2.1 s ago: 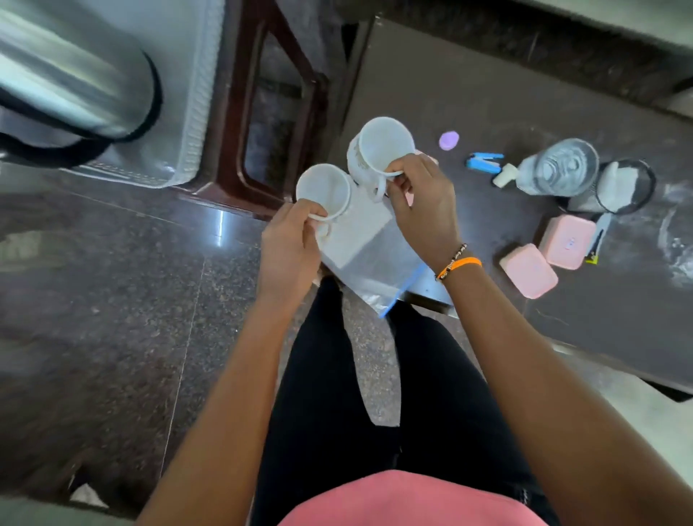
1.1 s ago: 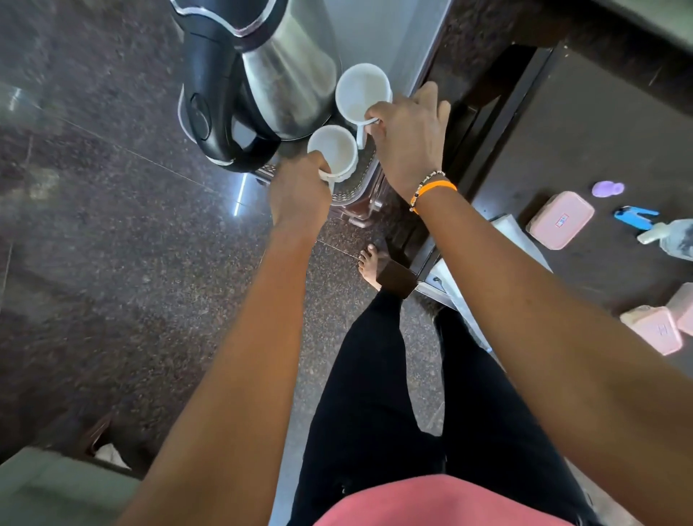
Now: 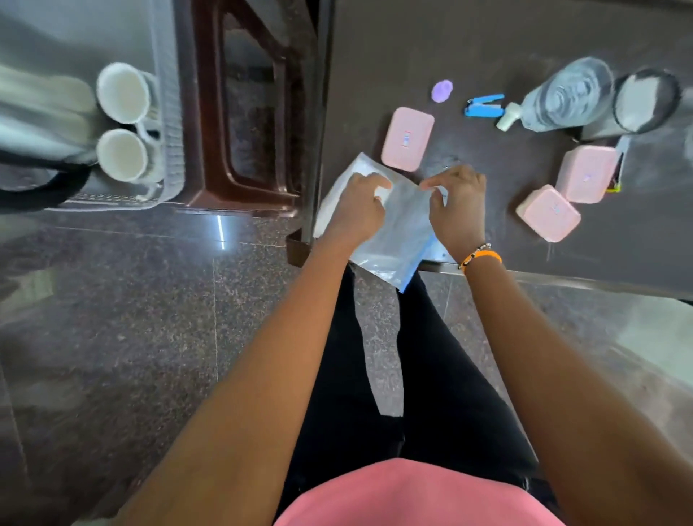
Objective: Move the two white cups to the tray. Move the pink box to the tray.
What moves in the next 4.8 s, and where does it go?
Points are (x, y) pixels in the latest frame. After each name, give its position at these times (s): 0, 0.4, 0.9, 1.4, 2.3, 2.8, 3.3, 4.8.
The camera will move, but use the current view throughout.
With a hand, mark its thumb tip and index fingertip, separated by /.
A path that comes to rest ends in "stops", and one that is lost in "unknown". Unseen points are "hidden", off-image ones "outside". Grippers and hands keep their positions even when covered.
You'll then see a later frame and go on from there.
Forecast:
pink box: (407, 139) (412, 139) (486, 172) (479, 189) (117, 46) (136, 20) hidden hidden
pink box: (549, 214) (549, 214) (547, 211) (527, 213) (223, 78) (161, 23) outside hidden
left hand: (368, 198)/(385, 182) (396, 163)/(409, 150) (473, 184)/(486, 179) (472, 201)/(459, 176) (101, 98)/(89, 62) (90, 30)/(107, 38) (82, 44)/(104, 16) (537, 178)/(537, 181)
right hand: (445, 194)/(424, 186) (488, 199)/(468, 193) (563, 225)/(579, 217) (535, 242)/(537, 228) (240, 107)/(232, 66) (172, 49)/(166, 14) (149, 44)/(117, 33) (613, 200)/(617, 188)

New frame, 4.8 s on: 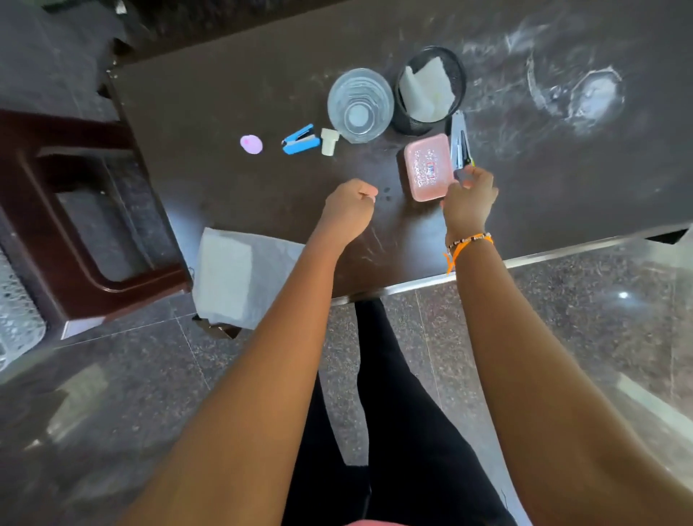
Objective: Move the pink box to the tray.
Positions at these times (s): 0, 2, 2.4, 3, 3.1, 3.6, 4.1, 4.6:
pink box: (429, 167) outside outside outside outside outside outside outside
silver and yellow stapler: (460, 143) outside outside outside outside outside outside outside
left hand: (364, 199)/(375, 197) outside unknown
right hand: (459, 189)/(465, 171) outside outside outside outside outside outside outside

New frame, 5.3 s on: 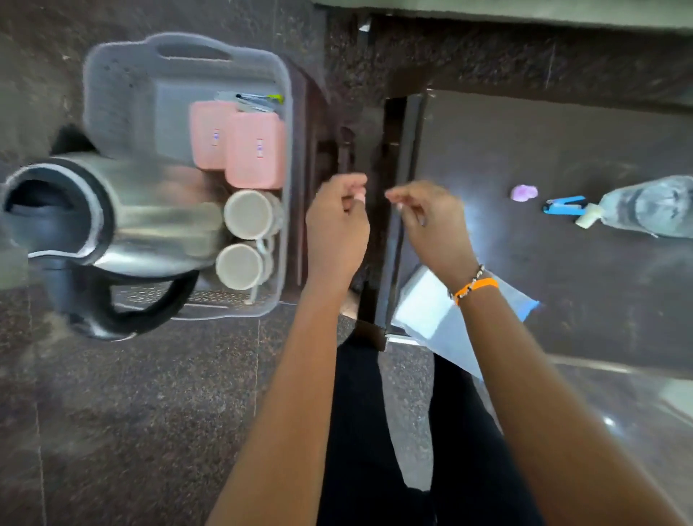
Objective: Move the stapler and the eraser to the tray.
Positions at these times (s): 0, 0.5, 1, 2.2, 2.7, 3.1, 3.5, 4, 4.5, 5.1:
small blue stapler: (564, 206) (564, 206) (562, 207) (247, 92) (240, 94) (252, 96) stops
small purple bottle: (524, 193) (524, 193) (517, 215) hidden hidden hidden (169, 131) stops
small cream-white bottle: (589, 216) (589, 216) (589, 216) (589, 216) (589, 216) (589, 216) (589, 216) (591, 213) (537, 257) (321, 162)
left hand: (354, 195)/(363, 176) (516, 231)/(532, 201) (518, 213)/(523, 213) (151, 76)/(146, 67) unknown
right hand: (408, 206)/(389, 196) (564, 243)/(557, 216) (578, 227)/(562, 206) (261, 107)/(239, 80) (257, 91)/(239, 79) (273, 93)/(256, 88) (425, 186)/(415, 177) (567, 242)/(576, 211) (555, 258)/(545, 249) (325, 181)/(321, 155)

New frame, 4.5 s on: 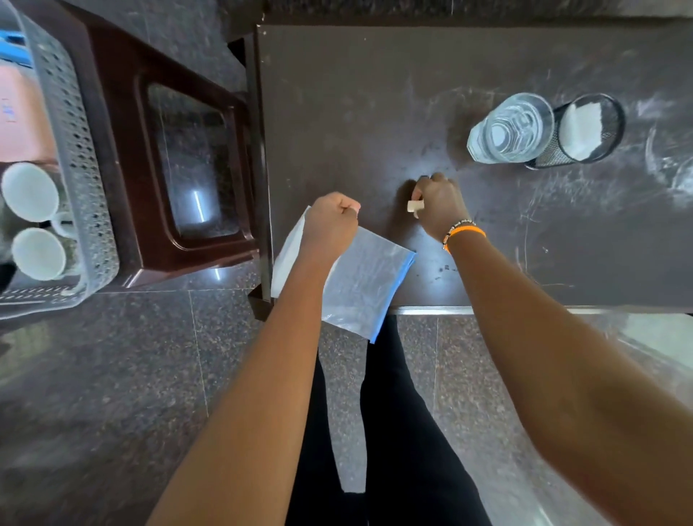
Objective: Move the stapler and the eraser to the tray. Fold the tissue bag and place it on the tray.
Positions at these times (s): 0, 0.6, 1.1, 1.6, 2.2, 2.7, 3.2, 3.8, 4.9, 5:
small cream-white bottle: (416, 206) (82, 117) outside outside stops
clear zip bag of tissues: (344, 274) (344, 274) (344, 274) (344, 274) (344, 274) (326, 291) (325, 235) (328, 253) (270, 290) (254, 291)
left hand: (347, 207)/(360, 206) (27, 177)/(26, 150) outside outside (247, 259)/(265, 256) (269, 297)/(276, 280) (280, 260)/(274, 267) (293, 283)/(278, 244) (230, 281)/(229, 271) (208, 278)/(217, 271)
right hand: (425, 204)/(418, 196) (74, 139)/(65, 107) outside outside (317, 242)/(324, 211) (347, 266)/(357, 250) (349, 232)/(355, 229) (379, 245)/(368, 223) (312, 247)/(320, 220) (292, 252)/(291, 232)

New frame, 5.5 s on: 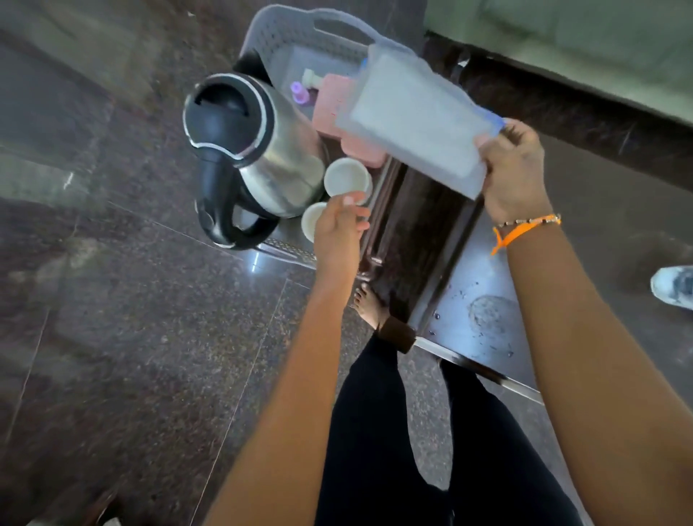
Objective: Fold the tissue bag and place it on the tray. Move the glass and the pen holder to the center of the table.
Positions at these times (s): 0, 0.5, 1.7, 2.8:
clear zip bag of tissues: (420, 121) (306, 73) (413, 111) hidden
left hand: (346, 199)/(364, 194) (350, 173)/(359, 167) (563, 311)/(581, 310) outside
right hand: (474, 144)/(491, 128) (371, 75)/(361, 67) (614, 324)/(605, 310) outside

